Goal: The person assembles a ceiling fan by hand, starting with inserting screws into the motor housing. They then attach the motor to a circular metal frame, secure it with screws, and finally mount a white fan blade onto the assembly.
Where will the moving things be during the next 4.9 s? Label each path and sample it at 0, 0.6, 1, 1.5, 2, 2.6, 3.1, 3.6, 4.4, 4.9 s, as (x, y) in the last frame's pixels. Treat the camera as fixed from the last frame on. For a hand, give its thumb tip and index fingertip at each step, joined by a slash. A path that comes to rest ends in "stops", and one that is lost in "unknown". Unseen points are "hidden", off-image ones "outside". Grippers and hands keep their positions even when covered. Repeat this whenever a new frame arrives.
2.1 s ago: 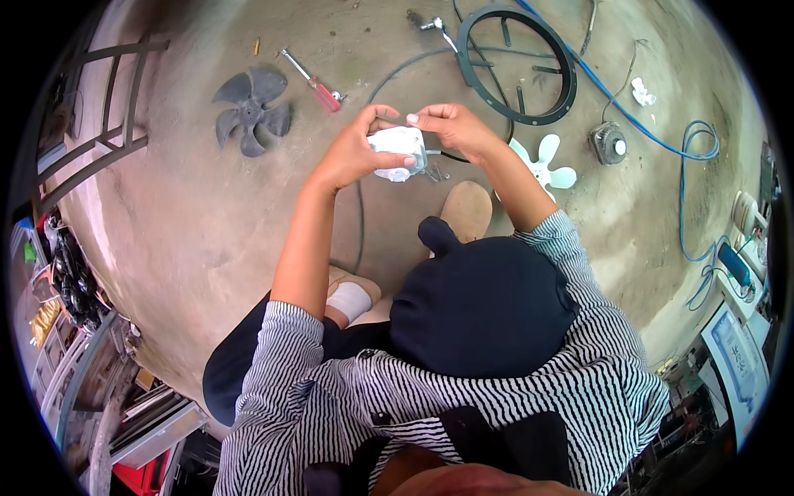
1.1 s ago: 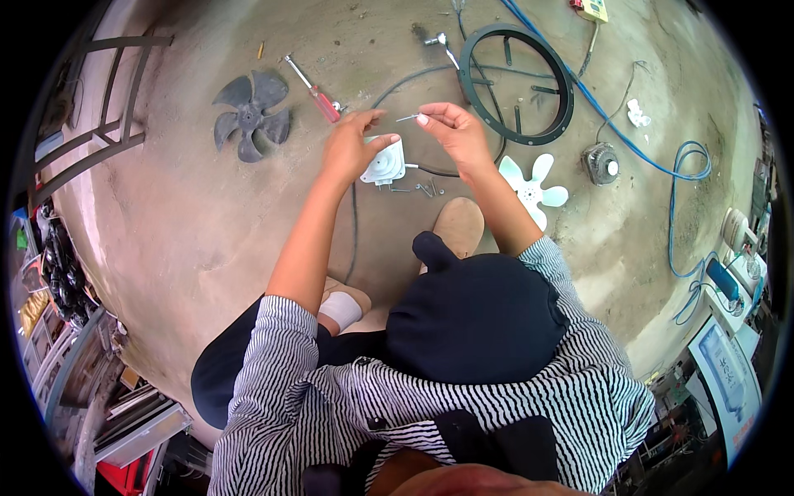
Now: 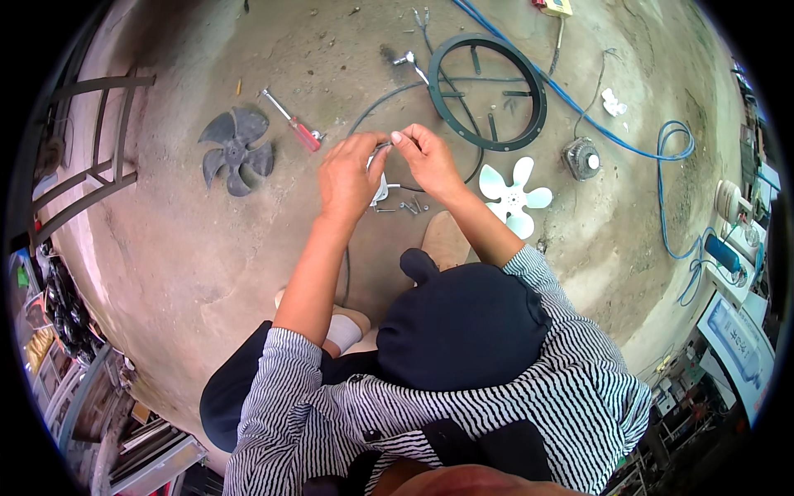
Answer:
left hand: (386, 149)/(381, 140) (385, 148)/(380, 145) (386, 144)/(379, 142) (386, 141)/(381, 148) (387, 142)/(388, 152) (381, 135)/(392, 149) (377, 132)/(391, 152) (383, 137)/(392, 154) (387, 148)/(376, 145) (387, 150)/(374, 145)

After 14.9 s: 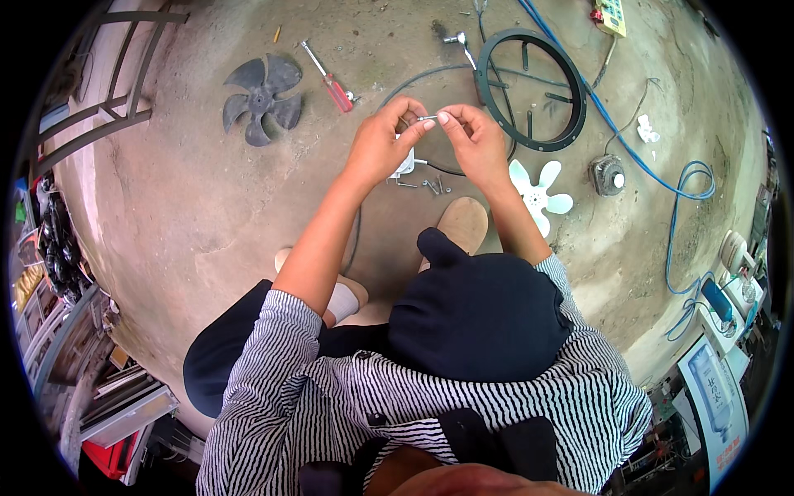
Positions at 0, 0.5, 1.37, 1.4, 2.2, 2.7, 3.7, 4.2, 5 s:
white square fan motor: (406, 161) (406, 161) (406, 161) (406, 161) (406, 161) (406, 161) (390, 152) (401, 148) (411, 156)
long silver bolt: (428, 118) (432, 119) (431, 117) (433, 117) (436, 120) (444, 122) (543, 160) hidden hidden
black circular metal frame: (531, 89) (531, 89) (531, 89) (531, 89) (531, 89) (531, 89) (531, 89) (528, 89) (454, 119)
left hand: (433, 116)/(420, 117) (427, 130)/(415, 121) (426, 111)/(418, 119) (427, 111)/(419, 119) (437, 117)/(422, 130) (439, 117)/(427, 126) (387, 152)/(355, 142) (418, 163)/(372, 137) (412, 147)/(394, 139)
right hand: (441, 117)/(441, 119) (441, 120)/(441, 121) (444, 119)/(445, 120) (444, 119)/(445, 119) (449, 120)/(449, 121) (451, 124)/(451, 126) (556, 143)/(543, 144) (561, 125)/(549, 140) (500, 162)/(486, 176)

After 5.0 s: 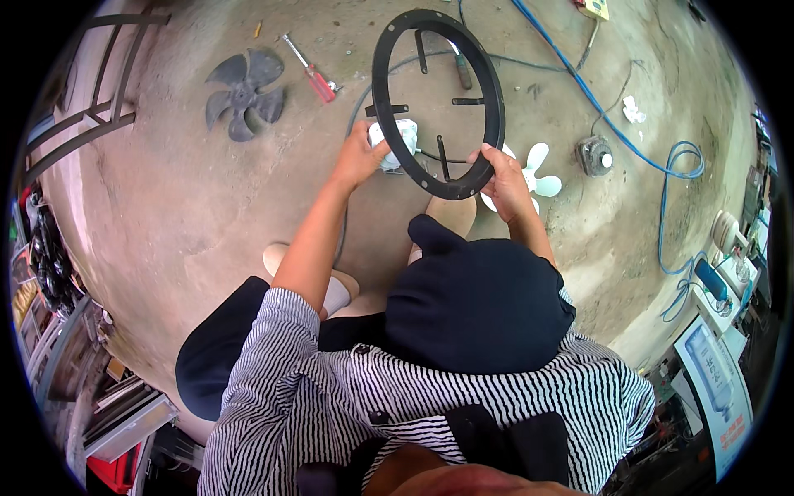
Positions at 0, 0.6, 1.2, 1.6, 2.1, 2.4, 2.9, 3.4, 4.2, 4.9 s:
white square fan motor: (396, 143) (397, 110) (398, 124) (397, 129) (387, 125) (383, 126) (382, 128) (386, 130) (384, 131) (382, 119)
black circular metal frame: (438, 104) (398, 113) (400, 128) (399, 131) (385, 125) (381, 125) (381, 129) (384, 130) (381, 131) (383, 119)
left hand: (397, 134)/(379, 127) (328, 78)/(396, 82) (351, 83)/(408, 91) (360, 89)/(407, 94) (350, 86)/(394, 87) (346, 85)/(389, 87) (348, 85)/(389, 90) (355, 86)/(393, 92) (373, 107)/(389, 94) (381, 95)/(395, 79)
right hand: (486, 145)/(472, 159) (478, 137)/(470, 157) (483, 133)/(483, 155) (480, 130)/(487, 151) (506, 107)/(480, 99) (479, 104)/(464, 90) (420, 84)/(412, 91) (411, 90)/(407, 95) (426, 96)/(415, 107) (556, 67)/(544, 54)

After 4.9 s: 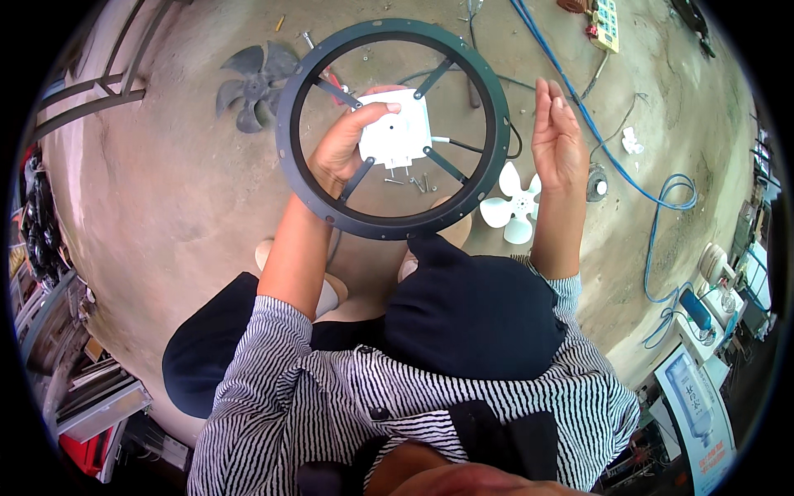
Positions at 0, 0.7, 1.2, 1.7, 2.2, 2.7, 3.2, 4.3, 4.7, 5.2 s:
white square fan motor: (395, 128) (468, 75) (449, 84) (441, 57) (458, 60) (458, 64) (458, 67) stops
long silver bolt: hidden (497, 37) (500, 39) (496, 3) (545, 28) (534, 29) (530, 28) (496, 17) (491, 14) (488, 19)
black circular metal frame: (392, 129) (464, 79) (445, 88) (442, 62) (462, 74) (464, 81) (460, 77) stops
left hand: (395, 105)/(409, 92) (468, 48)/(471, 33) (449, 52)/(456, 32) (438, 18)/outside (459, 24)/outside (464, 34)/(470, 5) (462, 30)/(468, 4) (457, 30)/(463, 6) stops
right hand: (561, 95)/(551, 82) (511, 47)/(505, 28) (491, 50)/(493, 27) (484, 14)/outside (520, 31)/(525, 17) (524, 37)/(530, 26) (503, 19)/(515, 12) (508, 25)/(514, 10) (496, 26)/(505, 12) (494, 28)/(515, 24)

